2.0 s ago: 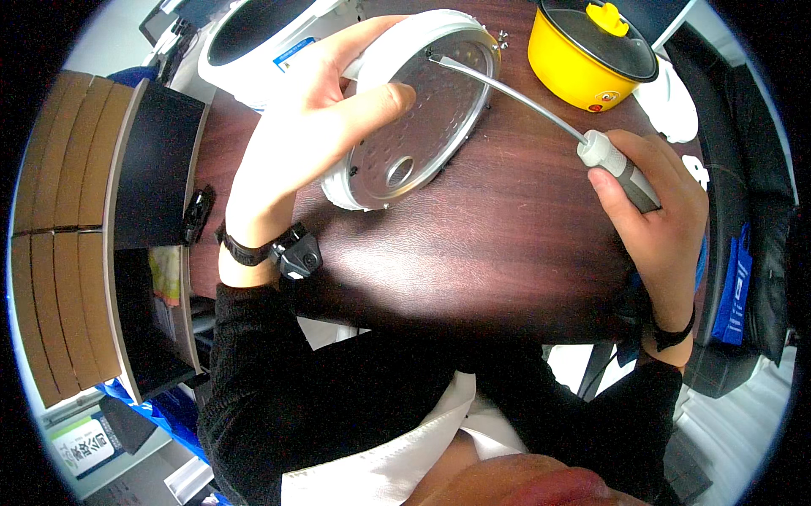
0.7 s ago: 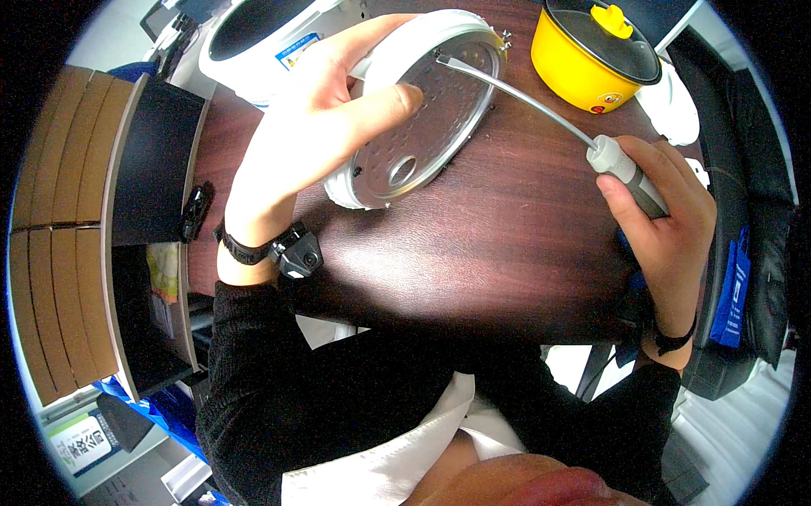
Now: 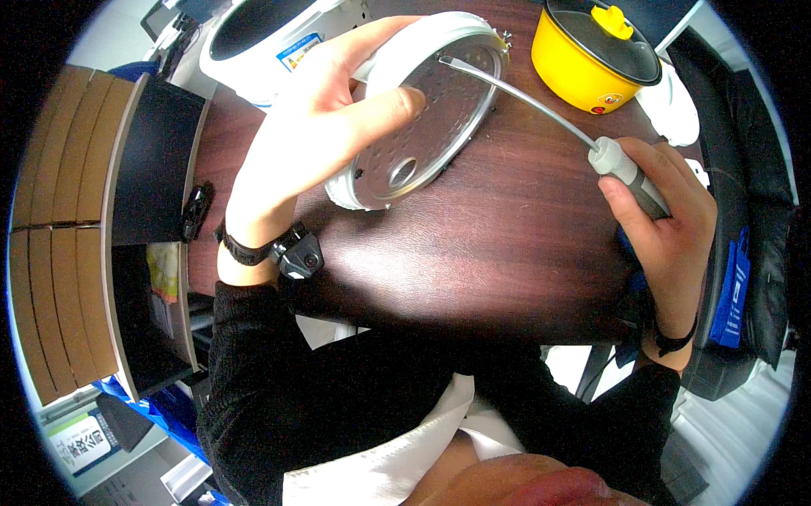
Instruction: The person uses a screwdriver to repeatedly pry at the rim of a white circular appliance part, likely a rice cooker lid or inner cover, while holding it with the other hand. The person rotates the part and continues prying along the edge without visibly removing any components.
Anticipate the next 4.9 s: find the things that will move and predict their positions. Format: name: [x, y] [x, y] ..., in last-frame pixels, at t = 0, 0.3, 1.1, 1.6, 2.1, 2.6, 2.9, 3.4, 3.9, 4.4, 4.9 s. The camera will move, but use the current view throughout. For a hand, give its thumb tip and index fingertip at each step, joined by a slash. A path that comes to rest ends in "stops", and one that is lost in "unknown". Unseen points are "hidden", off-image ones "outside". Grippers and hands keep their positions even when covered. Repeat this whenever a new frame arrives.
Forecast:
white round cooker lid with metal plate: [421, 113] [429, 112] [438, 64] [415, 50] [442, 58] [452, 84] [456, 86] [460, 61] [431, 59] [434, 95] [440, 104]
grey-handled flathead screwdriver: [573, 128] [578, 139] [556, 141] [557, 144] [562, 142] [579, 151] [579, 154] [577, 159] [558, 148] [554, 132] [565, 136]
left hand: [426, 109]/[424, 32] [433, 119]/[435, 35] [431, 104]/outside [414, 94]/outside [426, 102]/outside [426, 101]/[403, 12] [428, 103]/[408, 11] [432, 108]/[439, 11] [414, 99]/outside [424, 90]/[415, 14] [426, 96]/[425, 22]
right hand: [608, 182]/[621, 145] [613, 189]/[618, 160] [601, 197]/[596, 220] [596, 166]/[577, 219] [610, 195]/[603, 208] [624, 198]/[619, 224] [625, 200]/[615, 235] [620, 204]/[612, 232] [598, 166]/[581, 223] [585, 179]/[592, 175] [595, 190]/[608, 171]

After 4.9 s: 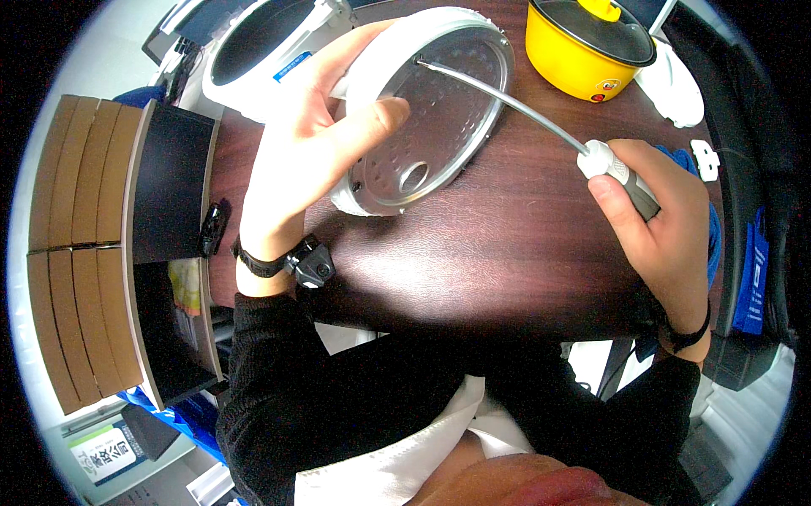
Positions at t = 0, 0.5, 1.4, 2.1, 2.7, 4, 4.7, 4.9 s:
white round cooker lid with metal plate: [424, 111] [419, 115] [430, 100] [427, 85] [427, 84] [412, 74] [419, 99] [414, 100]
grey-handled flathead screwdriver: [556, 129] [543, 138] [545, 143] [545, 149] [548, 151] [550, 155] [550, 131] [556, 133]
left hand: [407, 106]/[401, 32] [406, 125]/[394, 32] [397, 92]/[373, 18] [410, 98]/[374, 15] [409, 100]/[369, 16] [396, 113]/[388, 7] [400, 94]/[374, 15] [391, 97]/[367, 19]
right hand: [591, 182]/[605, 161] [580, 189]/[590, 174] [596, 180]/[578, 224] [601, 182]/[582, 231] [606, 178]/[584, 232] [597, 162]/[582, 242] [593, 191]/[599, 145] [609, 203]/[606, 149]

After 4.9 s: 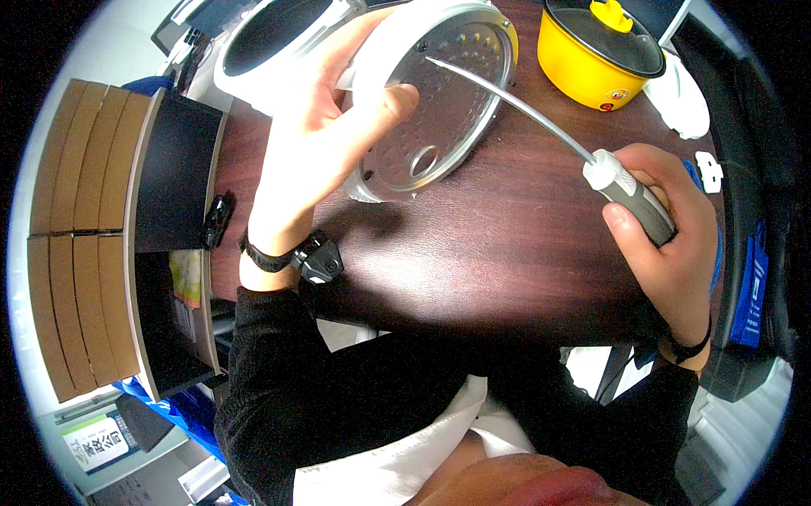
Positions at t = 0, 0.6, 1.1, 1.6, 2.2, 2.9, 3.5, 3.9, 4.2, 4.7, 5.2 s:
white round cooker lid with metal plate: [433, 99] [437, 99] [438, 104] [440, 106] [444, 111] [434, 111] [437, 111] [443, 99] [443, 90] [449, 79] [442, 65]
grey-handled flathead screwdriver: [569, 139] [576, 140] [576, 146] [577, 146] [581, 146] [550, 133] [556, 137] [546, 134] [552, 150] [560, 149] [557, 155]
left hand: [411, 95]/[390, 16] [422, 98]/[399, 17] [425, 100]/[403, 23] [423, 103]/[403, 23] [415, 125]/[421, 31] [426, 93]/[429, 26] [442, 102]/[422, 34] [441, 81]/[422, 27] [442, 79]/[414, 18] [434, 87]/[418, 9] [436, 81]/[404, 9]
right hand: [618, 209]/[617, 157] [625, 209]/[629, 164] [626, 211]/[629, 167] [630, 211]/[631, 167] [634, 209]/[631, 167] [583, 190]/[583, 173] [588, 191]/[597, 167] [582, 187]/[573, 202] [587, 186]/[565, 216] [597, 192]/[578, 221] [593, 177]/[576, 235]

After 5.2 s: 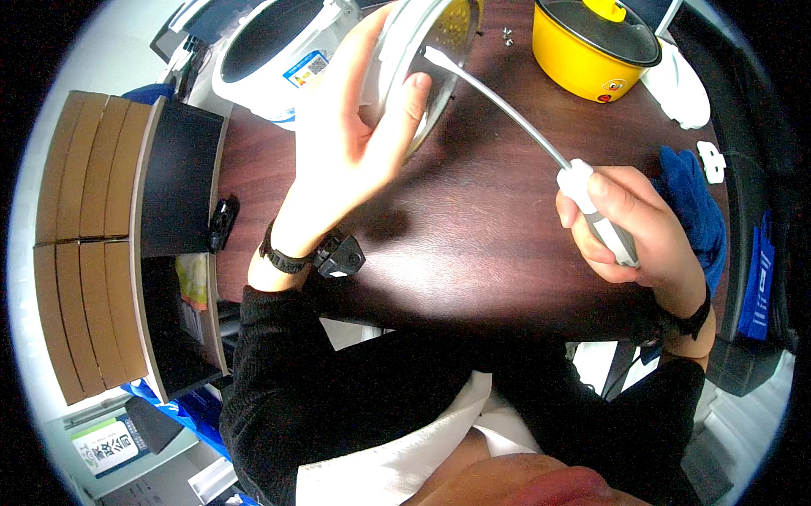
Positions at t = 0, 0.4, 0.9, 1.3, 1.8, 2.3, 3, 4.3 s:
white round cooker lid with metal plate: [427, 63] [426, 62] [434, 66] [447, 95] [444, 95] [444, 92] [434, 76] [440, 99]
grey-handled flathead screwdriver: [549, 147] [550, 140] [550, 129] [563, 135] [562, 143] [563, 143] [554, 138] [560, 132]
left hand: [422, 79]/[386, 10] [425, 74]/[390, 9] [428, 78]/[391, 9] [435, 89]/[409, 23] [441, 88]/[411, 25] [444, 93]/[419, 24] [429, 87]/[409, 16] [430, 91]/[412, 22]
right hand: [586, 167]/[572, 227] [590, 161]/[565, 218] [585, 176]/[581, 168] [605, 179]/[600, 171] [603, 187]/[600, 192] [608, 182]/[597, 190] [586, 159]/[581, 200] [602, 192]/[595, 152]

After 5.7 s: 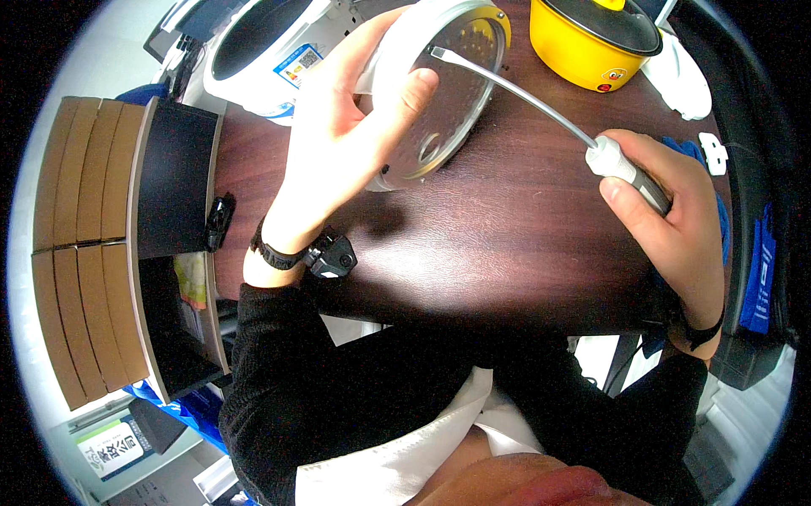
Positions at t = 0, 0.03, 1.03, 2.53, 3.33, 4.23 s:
white round cooker lid with metal plate: [440, 89] [440, 89] [429, 85] [419, 84] [425, 58] [428, 73]
grey-handled flathead screwdriver: [566, 124] [566, 124] [553, 126] [546, 111] [557, 120] [557, 112]
left hand: [424, 81]/[408, 13] [424, 81]/[407, 14] [424, 85]/[409, 21] [409, 72]/[390, 7] [409, 90]/outside [418, 76]/[393, 1]
right hand: [611, 183]/[604, 144] [610, 183]/[604, 144] [591, 171]/[588, 160] [593, 169]/[582, 148] [593, 175]/[598, 159] [599, 157]/[592, 164]

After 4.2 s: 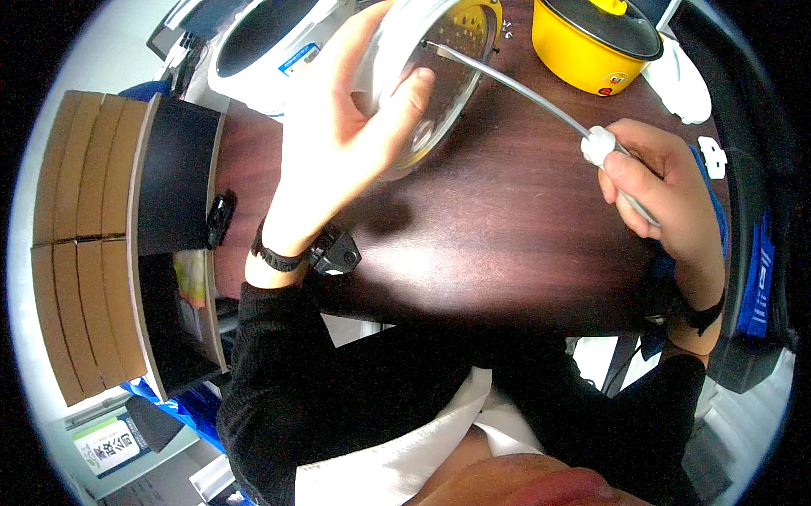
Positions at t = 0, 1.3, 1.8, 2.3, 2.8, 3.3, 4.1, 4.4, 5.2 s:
white round cooker lid with metal plate: [433, 73] [443, 89] [442, 80] [433, 68] [422, 58] [424, 75] [432, 81] stops
grey-handled flathead screwdriver: [560, 115] [569, 122] [565, 127] [552, 129] [540, 136] [542, 117] [557, 125] [558, 129] [569, 127]
left hand: [424, 76]/[400, 2] [433, 77]/[410, 14] [441, 74]/[421, 14] [435, 79]/[415, 19] [418, 72]/[391, 12] [427, 61]/[404, 11] [427, 59]/[404, 15] [431, 63]/[411, 21] [444, 85]/[416, 33]
right hand: [601, 159]/[593, 167] [619, 164]/[609, 150] [614, 164]/[604, 154] [594, 165]/[590, 173] [579, 152]/[557, 180] [587, 162]/[586, 142] [609, 198]/[606, 143] [610, 199]/[602, 150] [622, 198]/[620, 148]

